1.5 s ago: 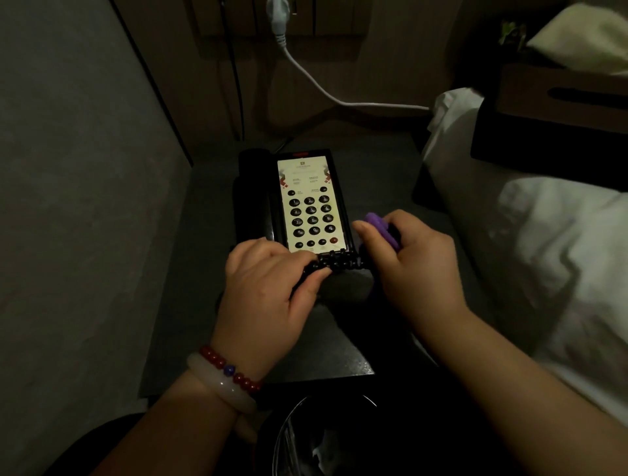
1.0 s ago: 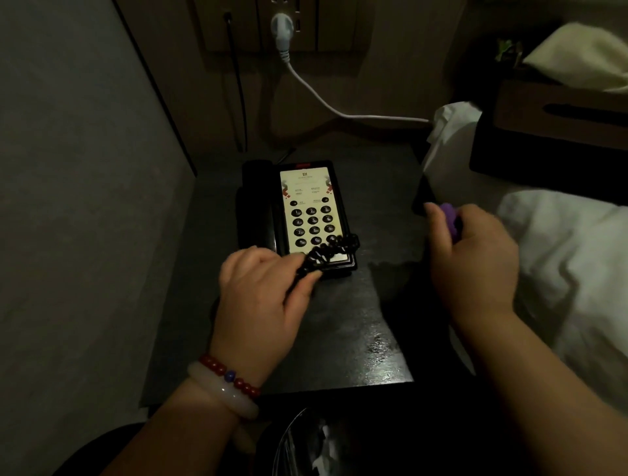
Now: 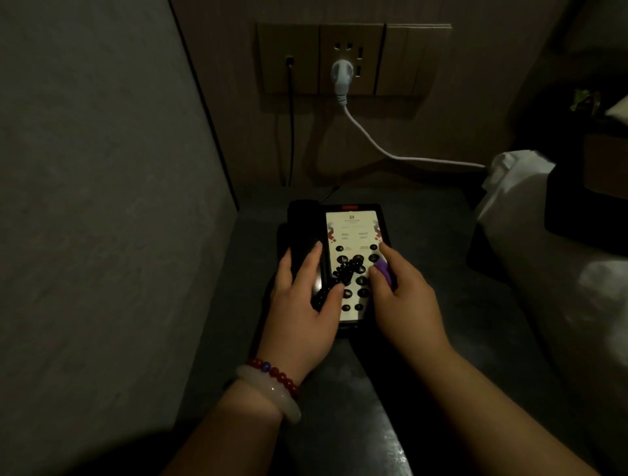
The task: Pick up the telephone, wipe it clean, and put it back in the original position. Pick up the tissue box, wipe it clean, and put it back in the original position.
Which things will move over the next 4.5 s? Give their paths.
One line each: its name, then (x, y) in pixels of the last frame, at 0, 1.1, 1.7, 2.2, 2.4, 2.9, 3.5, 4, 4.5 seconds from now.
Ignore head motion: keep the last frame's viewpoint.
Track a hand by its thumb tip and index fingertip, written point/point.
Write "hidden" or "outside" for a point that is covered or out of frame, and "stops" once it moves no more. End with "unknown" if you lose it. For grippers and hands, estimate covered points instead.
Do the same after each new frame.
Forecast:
black telephone with cream keypad: (341, 263) (301, 208) (300, 209) (300, 208) (300, 202) stops
purple cleaning cloth: (383, 270) (329, 208) (326, 212) (391, 232) (493, 276) outside outside outside (534, 225)
dark brown tissue box: (594, 186) (594, 186) (594, 186) (594, 186) (594, 186) (594, 186) outside (592, 173) (421, 226)
left hand: (343, 282)/(322, 234) (299, 216)/(272, 178) (284, 213)/(267, 181) (319, 215)/(314, 178) (407, 256)/(415, 232) (490, 261)/(503, 232) outside (565, 231)/(607, 165) (417, 302)/(445, 251)
right hand: (372, 265)/(377, 237) (322, 207)/(326, 192) (320, 213)/(320, 197) (398, 207)/(398, 186) (511, 241)/(506, 220) outside outside outside (489, 239)/(524, 137)

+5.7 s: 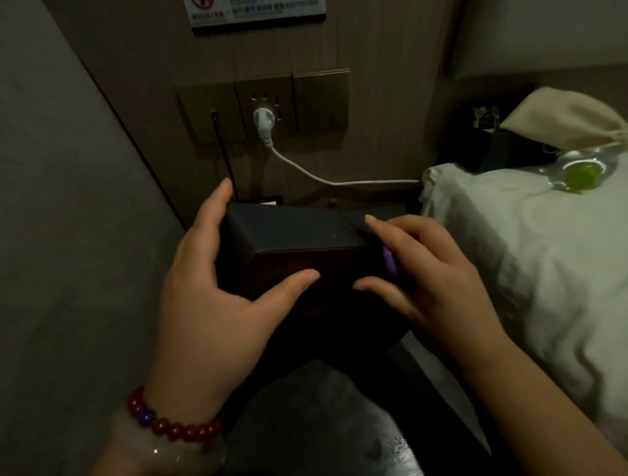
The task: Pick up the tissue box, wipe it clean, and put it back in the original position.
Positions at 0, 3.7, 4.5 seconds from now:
purple cleaning cloth: (390, 261) (343, 223) (351, 258)
dark brown tissue box: (309, 265) (298, 280) (288, 273)
left hand: (323, 289)/(239, 168) (305, 322)/(213, 206) (263, 336)/(196, 201)
right hand: (357, 275)/(368, 213) (346, 231)/(326, 206) (326, 315)/(313, 206)

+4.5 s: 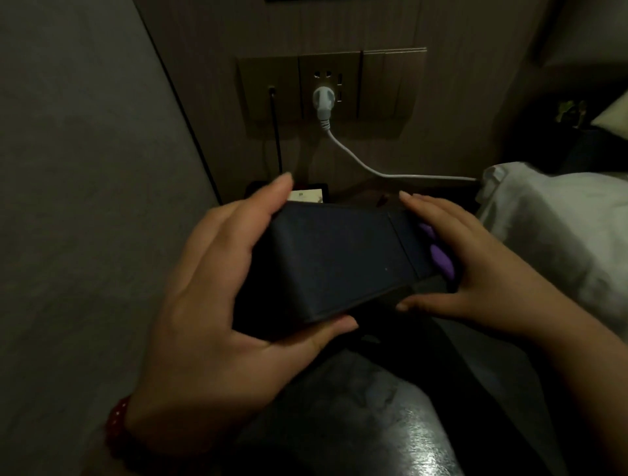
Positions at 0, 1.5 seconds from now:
purple cleaning cloth: (440, 255) (495, 195)
left hand: (365, 335)/(306, 171) (381, 302)/(348, 198)
right hand: (404, 316)/(396, 193) (487, 165)/(472, 128)

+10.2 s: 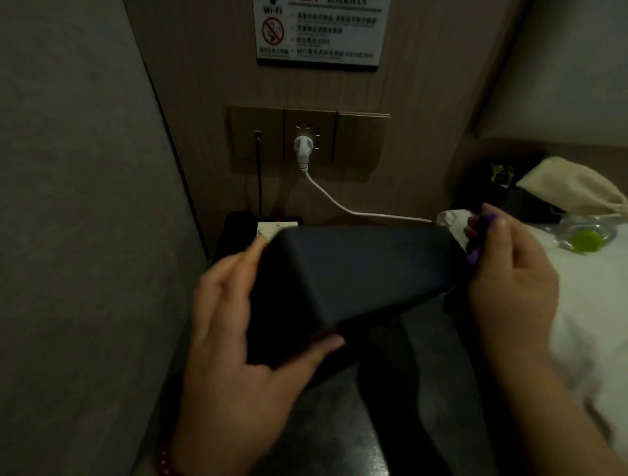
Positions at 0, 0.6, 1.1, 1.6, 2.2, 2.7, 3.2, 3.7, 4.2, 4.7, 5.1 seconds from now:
purple cleaning cloth: (478, 243) (428, 269) (419, 302) (415, 310) (405, 306) (298, 329) (380, 330) (417, 345) (431, 362) (427, 365) (423, 340)
dark brown tissue box: (348, 285) (344, 324) (354, 360) (353, 367) (345, 370) (350, 365) (351, 371) (350, 368) (349, 369) (346, 379) (361, 365)
left hand: (346, 357)/(279, 235) (268, 293)/(245, 254) (283, 327)/(266, 291) (279, 335)/(262, 304) (268, 345)/(254, 317) (267, 348)/(260, 318) (266, 347)/(259, 318) (266, 348)/(256, 319) (266, 347)/(251, 316) (253, 338)/(264, 330) (271, 353)/(289, 358)
right hand: (497, 218)/(480, 201) (402, 266)/(423, 235) (398, 293)/(414, 275) (396, 300)/(410, 284) (388, 303)/(414, 273) (304, 341)/(293, 305) (381, 343)/(373, 316) (423, 365)/(419, 346) (403, 372)/(432, 337) (323, 403)/(329, 378) (312, 343)/(363, 347)

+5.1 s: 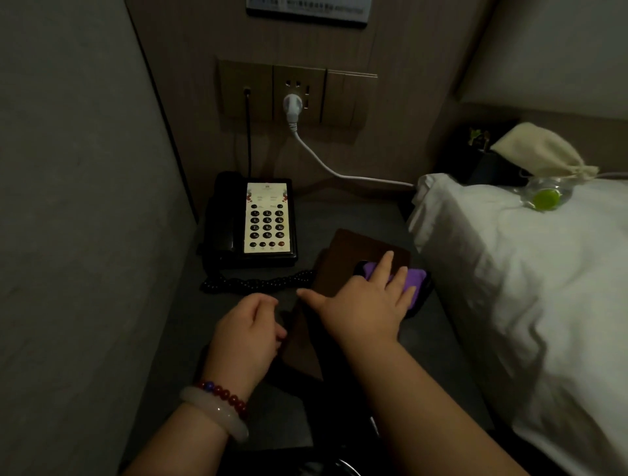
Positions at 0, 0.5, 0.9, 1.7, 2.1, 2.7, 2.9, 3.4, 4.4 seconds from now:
purple cleaning cloth: (400, 282) (387, 258) (324, 297) (379, 273) (372, 281) (402, 302) (340, 363) (343, 310) (358, 223)
dark brown tissue box: (345, 304) (351, 297) (313, 350) (316, 340) (317, 337) (322, 336) (324, 335) (316, 338) (390, 216)
left hand: (266, 293)/(283, 297) (254, 274)/(264, 262) (256, 269)/(270, 257) (287, 296)/(284, 266) (292, 296)/(288, 270) (292, 297)/(287, 271) (291, 297)/(288, 270) (262, 283)/(267, 261) (269, 264)/(274, 243)
right hand: (302, 285)/(348, 291) (318, 333)/(345, 300) (337, 431)/(327, 363) (392, 288)/(394, 253) (353, 285)/(361, 260) (408, 324)/(402, 292) (352, 395)/(334, 343) (341, 358)/(330, 315) (358, 255)/(355, 207)

